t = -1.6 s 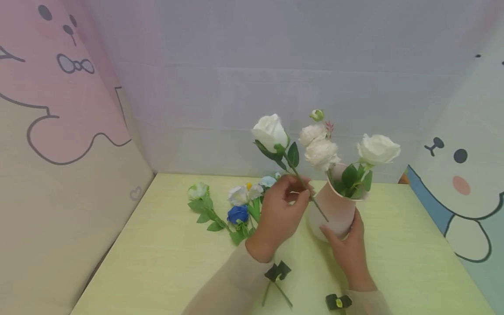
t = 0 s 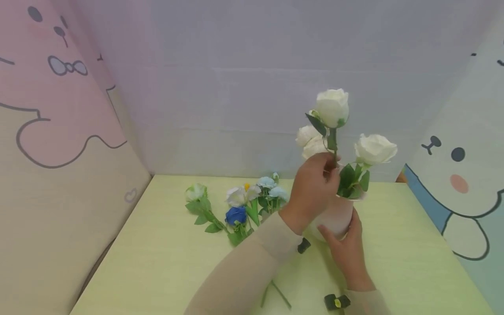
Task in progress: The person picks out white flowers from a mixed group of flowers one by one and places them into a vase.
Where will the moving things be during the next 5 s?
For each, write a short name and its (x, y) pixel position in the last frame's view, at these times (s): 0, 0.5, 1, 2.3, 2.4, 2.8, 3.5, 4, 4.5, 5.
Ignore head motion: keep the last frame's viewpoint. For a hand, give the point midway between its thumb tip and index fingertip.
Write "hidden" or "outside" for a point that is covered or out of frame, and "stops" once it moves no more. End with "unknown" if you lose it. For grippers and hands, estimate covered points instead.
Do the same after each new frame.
white rose with dark green leaves: (333, 124) (350, 173) stops
left hand: (337, 166) (334, 172) (326, 172) (256, 215) (255, 216) (249, 220) (252, 232) (252, 236) (250, 235) (256, 234)

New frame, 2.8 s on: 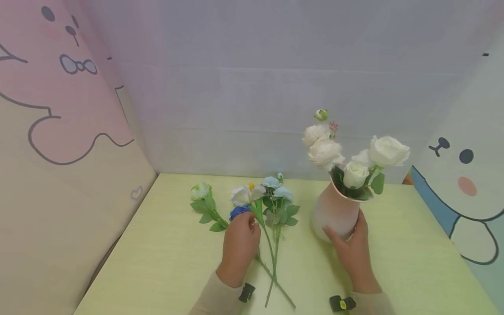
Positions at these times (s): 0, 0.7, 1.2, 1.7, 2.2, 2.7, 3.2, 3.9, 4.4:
white iris with thin stem: (246, 196) (246, 196) (246, 196) (247, 195) (252, 194) (274, 193) (273, 188) (262, 178) (250, 176)
left hand: (254, 220) (256, 232) (256, 236) (255, 235) (260, 234) (265, 238) (265, 234) (260, 222) (262, 223)

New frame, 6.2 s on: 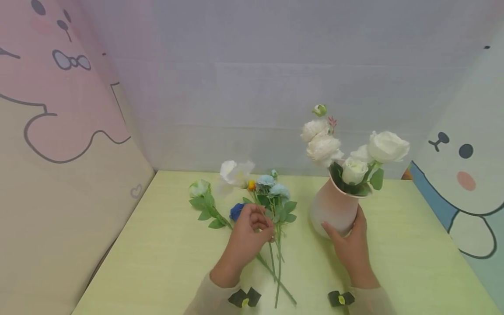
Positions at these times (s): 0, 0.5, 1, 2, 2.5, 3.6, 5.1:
white iris with thin stem: (240, 179) (234, 184) (246, 188) (257, 149) (261, 146) (319, 153) (338, 178)
left hand: (269, 220) (268, 217) (289, 221) (301, 169) (307, 160) (334, 177) (335, 185)

